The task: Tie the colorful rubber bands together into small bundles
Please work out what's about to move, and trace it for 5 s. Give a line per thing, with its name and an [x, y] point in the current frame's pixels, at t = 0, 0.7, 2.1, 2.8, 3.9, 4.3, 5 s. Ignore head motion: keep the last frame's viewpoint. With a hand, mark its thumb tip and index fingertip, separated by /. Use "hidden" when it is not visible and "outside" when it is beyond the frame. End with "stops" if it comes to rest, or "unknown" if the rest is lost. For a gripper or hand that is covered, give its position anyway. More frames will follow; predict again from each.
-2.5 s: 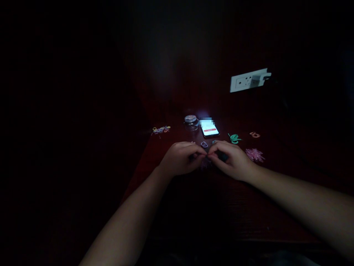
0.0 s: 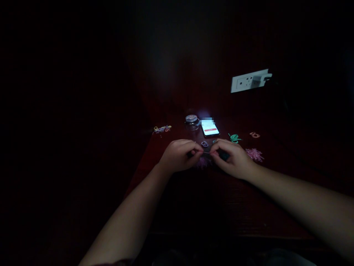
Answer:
small pink rubber band bundle: [206, 153] [207, 153] [261, 135] [252, 148] hidden hidden hidden
small purple rubber band bundle: hidden hidden hidden hidden hidden [166, 136] [203, 147]
left hand: [202, 154]/[202, 153] [202, 154]/[202, 153] [194, 152]/[196, 152] [191, 151]/[192, 151] [171, 142]/[165, 138] [166, 141]/[166, 138] [198, 149]/[198, 147]
right hand: [213, 156]/[213, 157] [213, 156]/[214, 158] [262, 138]/[266, 138] [258, 154]/[259, 152] [256, 135]/[261, 137] [257, 132]/[259, 135] [210, 150]/[206, 145]

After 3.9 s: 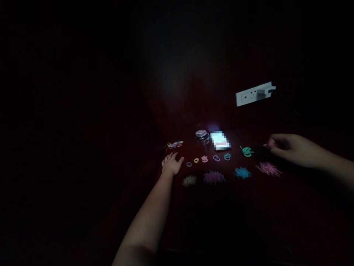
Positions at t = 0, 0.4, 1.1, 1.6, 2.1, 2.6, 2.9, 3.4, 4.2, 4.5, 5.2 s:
small purple rubber band bundle: hidden [178, 152] [213, 163] [217, 167] [217, 167] [217, 167] [219, 168] stops
left hand: [183, 158]/[177, 153] [179, 156]/[178, 153] [209, 166]/[208, 164] [215, 168]/[214, 166] [215, 169]/[216, 166] [214, 168]/[214, 166] [218, 174]/[219, 168] [215, 169]/[215, 168] [217, 171]/[218, 167] [216, 172]/[218, 168] [217, 172]/[217, 171]
right hand: [268, 148]/[273, 151] [267, 145]/[271, 149] [221, 166]/[217, 162] [221, 168]/[219, 169] [221, 169]/[221, 170] [223, 171]/[221, 171] stops

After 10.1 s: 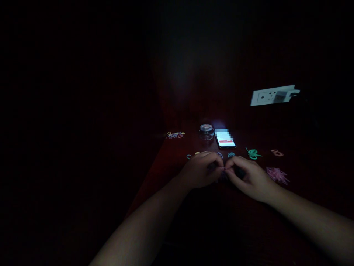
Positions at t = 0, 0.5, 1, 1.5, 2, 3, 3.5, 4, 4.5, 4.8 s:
small purple rubber band bundle: [225, 169] [224, 168] [222, 165] [221, 164] [222, 167] [220, 167] [220, 169] [220, 167] [213, 169] [213, 171]
left hand: [222, 169]/[221, 169] [221, 168]/[221, 167] [218, 167]/[218, 165] [215, 164]/[215, 164] [219, 167]/[218, 168] [215, 168]/[215, 168] [217, 170]/[217, 171] [216, 170]/[216, 170] [209, 167]/[211, 169] [210, 170]/[213, 172]

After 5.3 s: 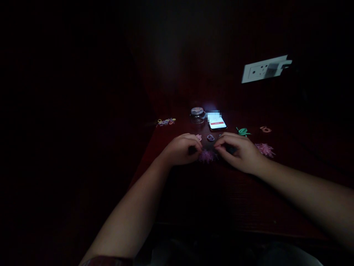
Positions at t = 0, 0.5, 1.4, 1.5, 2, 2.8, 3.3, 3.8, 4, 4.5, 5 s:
small pale purple rubber band bundle: hidden hidden hidden hidden hidden hidden hidden hidden [163, 125] [188, 129] [212, 143]
left hand: [199, 152]/[202, 153] [200, 156]/[202, 156] [167, 135]/[165, 133] [169, 134]/[166, 131] [170, 128]/[161, 126] [171, 126]/[161, 126] [170, 126]/[162, 126] [165, 128]/[165, 130] [165, 127]/[164, 127] [185, 129]/[182, 127] [209, 146]/[204, 142]

